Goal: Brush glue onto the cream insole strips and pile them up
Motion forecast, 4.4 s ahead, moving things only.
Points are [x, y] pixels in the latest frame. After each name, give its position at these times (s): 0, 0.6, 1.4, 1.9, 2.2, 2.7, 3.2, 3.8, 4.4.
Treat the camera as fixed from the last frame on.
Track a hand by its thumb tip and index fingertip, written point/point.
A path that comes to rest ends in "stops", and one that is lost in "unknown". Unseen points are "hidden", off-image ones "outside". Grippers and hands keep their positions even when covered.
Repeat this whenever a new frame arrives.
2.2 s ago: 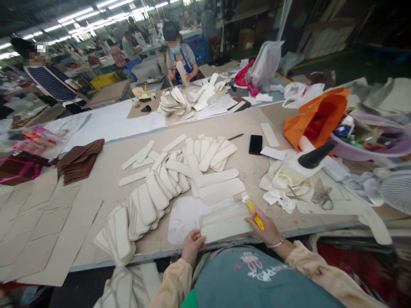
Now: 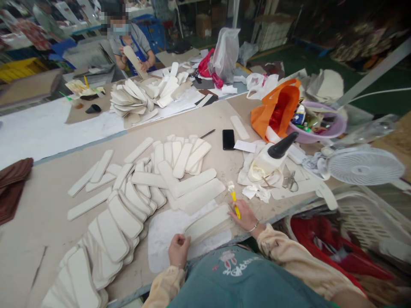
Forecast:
yellow glue brush: [235, 204] [233, 210] [252, 222] [268, 231] [265, 231] [263, 230] [254, 213] [230, 216] [235, 210]
cream insole strip: [208, 222] [198, 213] [215, 200] [214, 201] [207, 201] [208, 203] [212, 211] [212, 222] [211, 223]
beige backing piece: [208, 224] [209, 233] [239, 270] [230, 258] [219, 246] [218, 245] [217, 236] [215, 226] [215, 226]
left hand: [189, 237]/[185, 241] [188, 219]/[183, 210] [199, 213]/[210, 202] [194, 212]/[195, 199] [185, 207]/[182, 199] [182, 209]/[179, 200] [181, 228]/[181, 226] [200, 232]/[195, 241] [202, 231]/[196, 240]
right hand: [231, 212]/[234, 210] [228, 232]/[235, 218] unknown

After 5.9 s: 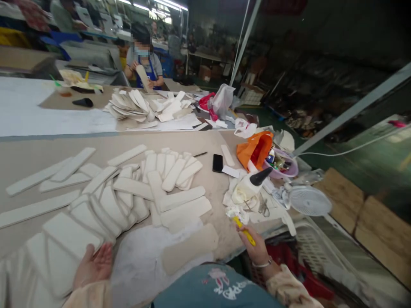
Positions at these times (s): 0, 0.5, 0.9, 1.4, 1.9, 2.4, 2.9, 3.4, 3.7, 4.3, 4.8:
yellow glue brush: [243, 229] [263, 209] [259, 202] [255, 198] [260, 209] [196, 254] [193, 250] [225, 231] [206, 245] [194, 256] [223, 240]
left hand: [100, 247]/[104, 246] [173, 275]/[171, 250] [167, 272]/[170, 251] [167, 271]/[169, 250] [169, 274]/[170, 251] [170, 275]/[169, 250] [170, 273]/[170, 250] stops
right hand: [241, 235]/[241, 232] [260, 207]/[259, 205] [259, 201]/[256, 200] [254, 198]/[252, 197] [257, 211]/[255, 207] [202, 253]/[197, 252] [196, 250]/[192, 249] [226, 231]/[224, 230] [210, 245]/[207, 243] [196, 254]/[193, 255] [225, 239]/[222, 238]

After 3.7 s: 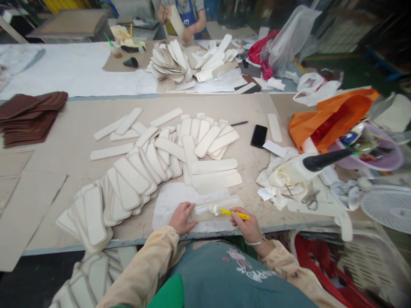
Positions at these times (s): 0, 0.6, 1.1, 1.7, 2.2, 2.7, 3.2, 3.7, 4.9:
yellow glue brush: [231, 213] [217, 217] [249, 214] [240, 221] [212, 219] [249, 213] [282, 230] [280, 229] [265, 220]
cream insole strip: [216, 180] [216, 180] [216, 180] [216, 180] [216, 180] [216, 180] [216, 180] [220, 181] [231, 239]
left hand: [195, 222]/[195, 206] [195, 222]/[196, 206] [196, 222]/[197, 206] [195, 221]/[197, 207] [195, 223]/[197, 207] [195, 223]/[196, 207] [204, 195]/[205, 188] [206, 189]/[207, 190] [203, 242]/[204, 246]
right hand: [235, 214]/[231, 211] [219, 217]/[216, 216] [251, 215]/[248, 212] [240, 224]/[235, 218] [214, 219]/[209, 217] [251, 214]/[248, 211] [288, 234]/[282, 228] [286, 234]/[282, 227] [259, 231]/[265, 231]

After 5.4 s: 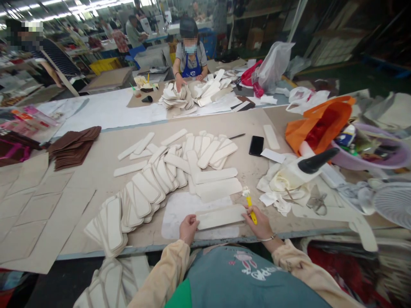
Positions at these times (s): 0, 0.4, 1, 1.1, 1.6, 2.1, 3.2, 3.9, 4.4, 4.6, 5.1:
yellow glue brush: [250, 206] [247, 205] [243, 210] [235, 217] [244, 213] [260, 217] [281, 222] [282, 220] [286, 223] [287, 228] [292, 216]
cream insole strip: [222, 216] [220, 214] [218, 215] [219, 216] [219, 215] [222, 216] [238, 204] [235, 202] [233, 204] [235, 208] [238, 212]
beige backing piece: [222, 218] [222, 218] [222, 218] [222, 218] [222, 218] [222, 217] [240, 209] [237, 206] [235, 209] [236, 212] [239, 216]
left hand: [198, 221]/[196, 217] [197, 218]/[194, 213] [198, 218]/[196, 215] [198, 218]/[197, 215] [198, 218]/[197, 214] [201, 217]/[199, 214] [220, 183]/[219, 177] [212, 186]/[211, 178] [210, 189]/[210, 182] [209, 191]/[209, 185] [207, 209]/[208, 206]
right hand: [246, 215]/[249, 216] [243, 212]/[245, 212] [242, 218]/[239, 218] [237, 223]/[233, 224] [244, 222]/[241, 221] [256, 227]/[256, 227] [275, 229]/[283, 229] [274, 225]/[285, 226] [278, 231]/[289, 233] [278, 232]/[287, 231] [282, 223]/[290, 221]

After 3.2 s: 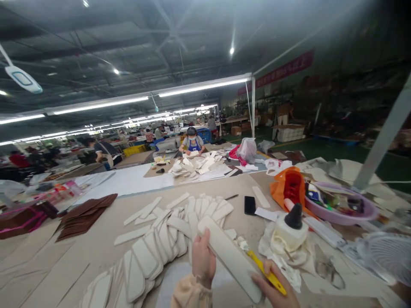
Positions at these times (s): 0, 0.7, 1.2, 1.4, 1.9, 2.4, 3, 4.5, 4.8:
yellow glue brush: [263, 269] [265, 268] [266, 270] [269, 275] [276, 266] [263, 277] [257, 285] [246, 274] [243, 273]
cream insole strip: [230, 257] [228, 256] [226, 259] [228, 262] [235, 272] [236, 302] [235, 307] [223, 271] [220, 271]
beige backing piece: [230, 258] [228, 258] [227, 261] [229, 265] [235, 274] [236, 303] [236, 307] [223, 273] [220, 273]
left hand: [210, 230]/[209, 226] [206, 235]/[205, 229] [205, 240]/[205, 234] [204, 241]/[204, 236] [204, 262]/[205, 262] [225, 303]/outside outside [206, 239]/[206, 237] [202, 239]/[201, 235]
right hand: [258, 275]/[269, 279] [259, 274]/[270, 276] [261, 277]/[273, 282] [261, 279]/[273, 282] [269, 274]/[278, 274] [261, 291]/[261, 291] [253, 302]/[253, 299] [241, 289]/[251, 284] [237, 279]/[247, 281]

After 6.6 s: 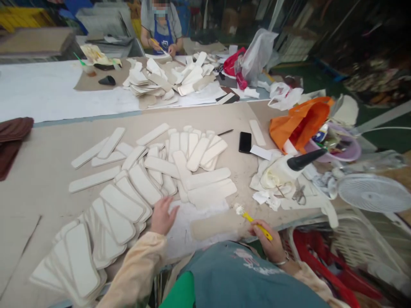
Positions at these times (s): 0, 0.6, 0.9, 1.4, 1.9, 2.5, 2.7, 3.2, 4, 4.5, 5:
yellow glue brush: [254, 223] [243, 236] [224, 237] [218, 233] [251, 224] [214, 241] [213, 237] [229, 234] [244, 228] [237, 223] [214, 239]
left hand: [176, 208]/[171, 197] [200, 240]/[198, 221] [198, 240]/[196, 222] stops
right hand: [256, 228]/[253, 225] [246, 242]/[241, 239] [227, 242]/[222, 241] [219, 234]/[215, 235] [250, 226]/[245, 223] [213, 243]/[211, 242] [213, 239]/[208, 241] [230, 237]/[225, 237] [243, 233]/[239, 231] [236, 230]/[234, 229] [215, 243]/[209, 243]

